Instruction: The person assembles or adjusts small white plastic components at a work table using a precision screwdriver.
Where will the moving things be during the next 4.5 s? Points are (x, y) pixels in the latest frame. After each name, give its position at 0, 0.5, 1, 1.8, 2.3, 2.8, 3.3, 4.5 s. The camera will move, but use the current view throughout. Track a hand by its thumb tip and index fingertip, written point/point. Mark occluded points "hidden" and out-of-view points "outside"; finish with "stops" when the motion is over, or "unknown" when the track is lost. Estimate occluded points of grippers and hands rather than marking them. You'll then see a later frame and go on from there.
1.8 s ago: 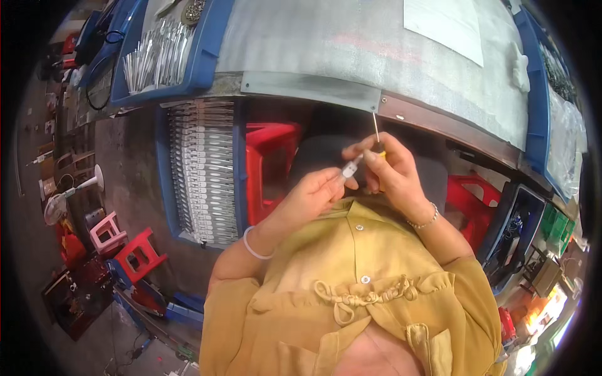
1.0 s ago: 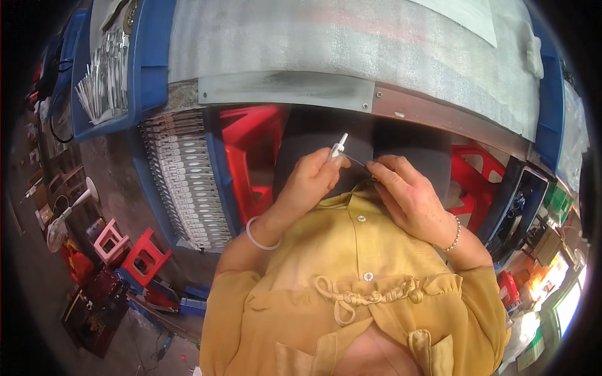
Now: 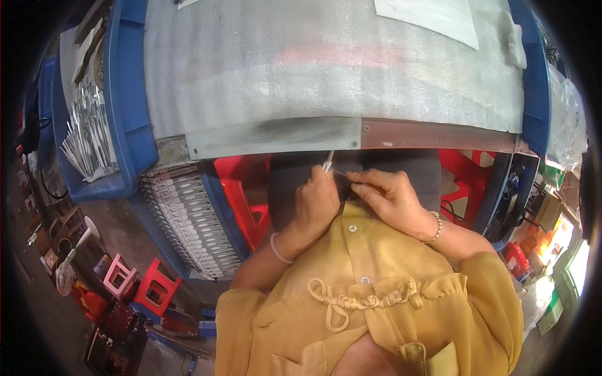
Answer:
yellow-handled precision screwdriver: (357, 182) (367, 189) (368, 182) (355, 178) (366, 191) (366, 182) stops
left hand: (331, 173)/(324, 174) (331, 175)/(336, 183) (333, 177)/(331, 178) (325, 172)/(323, 173) (330, 175)/(334, 180) (331, 175)/(335, 180) (333, 175)/(333, 177) (336, 173)/(333, 171)
right hand: (358, 190)/(351, 175) (375, 208)/(365, 190) (372, 199)/(363, 181) (352, 184)/(348, 170) (376, 210)/(367, 192) (378, 197)/(370, 183) (373, 193)/(362, 174) (366, 194)/(357, 179)

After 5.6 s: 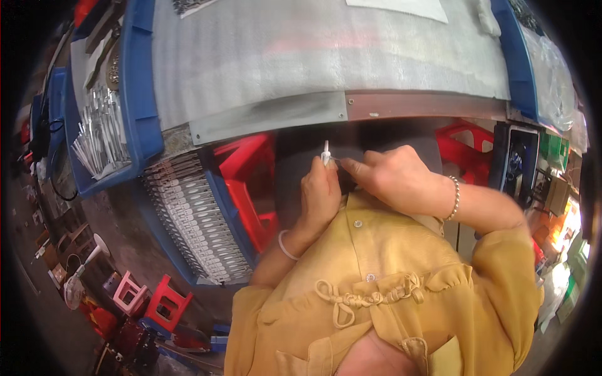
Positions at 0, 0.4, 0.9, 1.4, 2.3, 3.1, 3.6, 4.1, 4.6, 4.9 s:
silver drawing compass with white head: (325, 163) (324, 162) (318, 163) (330, 185) (328, 186) (326, 193) (318, 171) (328, 164) stops
yellow-handled precision screwdriver: (357, 172) (356, 166) (366, 166) (368, 153) (368, 153) (368, 153) (372, 154) (380, 176) (366, 167) (368, 170)
left hand: (330, 163)/(329, 166) (329, 163)/(326, 165) (330, 167)/(335, 173) (330, 190)/(332, 177) (323, 193)/(323, 179) (331, 190)/(344, 179) (307, 168)/(327, 167) (335, 164)/(345, 165) (335, 162)/(342, 163) (339, 164)/(339, 167)
right hand: (367, 183)/(354, 162) (356, 173)/(344, 157) (371, 162)/(365, 146) (330, 205)/(336, 212) (324, 208)/(336, 217) (325, 211)/(333, 219) (364, 160)/(367, 129) (382, 187)/(373, 165) (380, 178)/(366, 161) (378, 179)/(365, 162)

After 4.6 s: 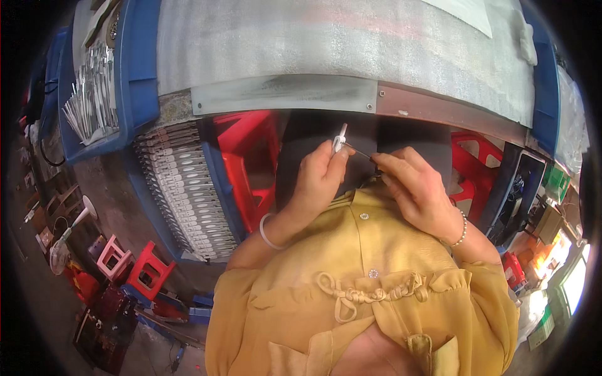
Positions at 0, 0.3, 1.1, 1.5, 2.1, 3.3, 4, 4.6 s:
silver drawing compass with white head: (337, 149) (340, 151) (334, 142) (334, 147) (334, 147) (336, 140) (331, 169) (333, 174)
yellow-handled precision screwdriver: (379, 164) (381, 167) (372, 156) (382, 165) (380, 161) (372, 153) (386, 162) (386, 162)
small white wiping cloth: (527, 42) (527, 42) (527, 42) (527, 42) (527, 42) (527, 42) hidden (502, 49)
left hand: (345, 151)/(352, 153) (348, 154)/(347, 157) (342, 146)/(335, 146) (341, 149)/(341, 154) (340, 149)/(343, 153) (341, 144)/(340, 143) (333, 173)/(339, 166) (340, 177)/(336, 167)
right hand: (391, 178)/(381, 158) (389, 178)/(379, 158) (369, 160)/(366, 153) (388, 180)/(377, 159) (390, 177)/(376, 160) (371, 157)/(360, 147) (513, 18)/(515, 14) (488, 65)/(500, 51)

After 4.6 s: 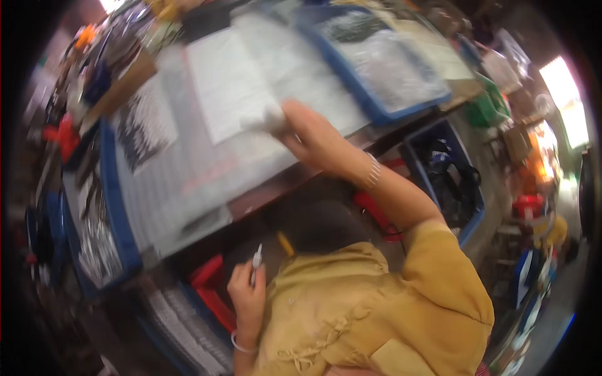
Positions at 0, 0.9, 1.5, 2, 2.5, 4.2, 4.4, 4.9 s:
silver drawing compass with white head: (256, 265) (259, 273) (260, 269) (261, 272) (262, 269) (261, 262) (255, 262) (199, 323)
small white wiping cloth: (265, 122) (264, 260) (262, 240) (254, 250) (259, 249) (310, 101) stops
left hand: (261, 265)/(257, 260) (271, 276)/(261, 279) (266, 277)/(257, 275) (262, 276)/(271, 282) (261, 277)/(257, 273) (266, 272)/(276, 258) (266, 278)/(255, 250) (220, 332)/(193, 317)
right hand: (279, 133)/(279, 118) (275, 264)/(266, 251) (266, 247)/(245, 228) (271, 254)/(244, 242) (268, 257)/(245, 241) (265, 243)/(258, 242) (266, 277)/(246, 274) (212, 321)/(205, 325)

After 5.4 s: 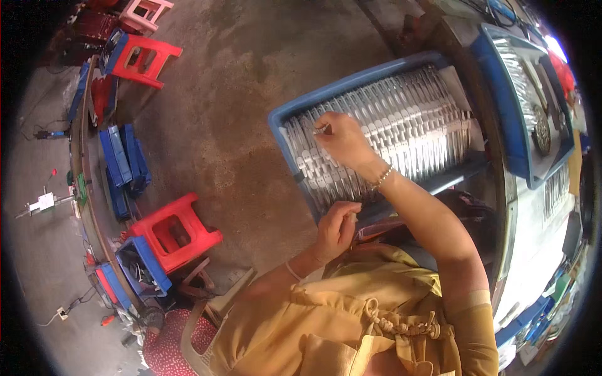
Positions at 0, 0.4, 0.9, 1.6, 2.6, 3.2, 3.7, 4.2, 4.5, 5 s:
left hand: (350, 214)/(354, 204) (355, 218)/(359, 205) (358, 215)/(363, 204) (295, 127)/(306, 122) (414, 241)/(432, 238) (432, 271)/(447, 268) (447, 264)/(464, 253) (475, 225)/(480, 214) (517, 322)/(518, 313) unknown
right hand: (319, 135)/(319, 128) (312, 132)/(311, 125) (335, 149)/(332, 141) (409, 244)/(405, 233) (460, 324)/(424, 356) unknown

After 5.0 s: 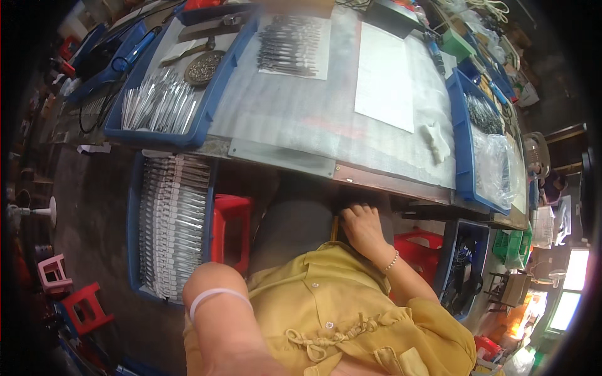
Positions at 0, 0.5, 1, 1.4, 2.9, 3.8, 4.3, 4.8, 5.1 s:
right hand: (344, 223)/(343, 216) (338, 226)/(339, 220) (379, 219)/(387, 208) (373, 226)/(383, 211) (502, 360)/(508, 368) (346, 226)/(362, 193) (334, 240)/(334, 229) (330, 231)/(326, 208) (322, 229)/(329, 205)

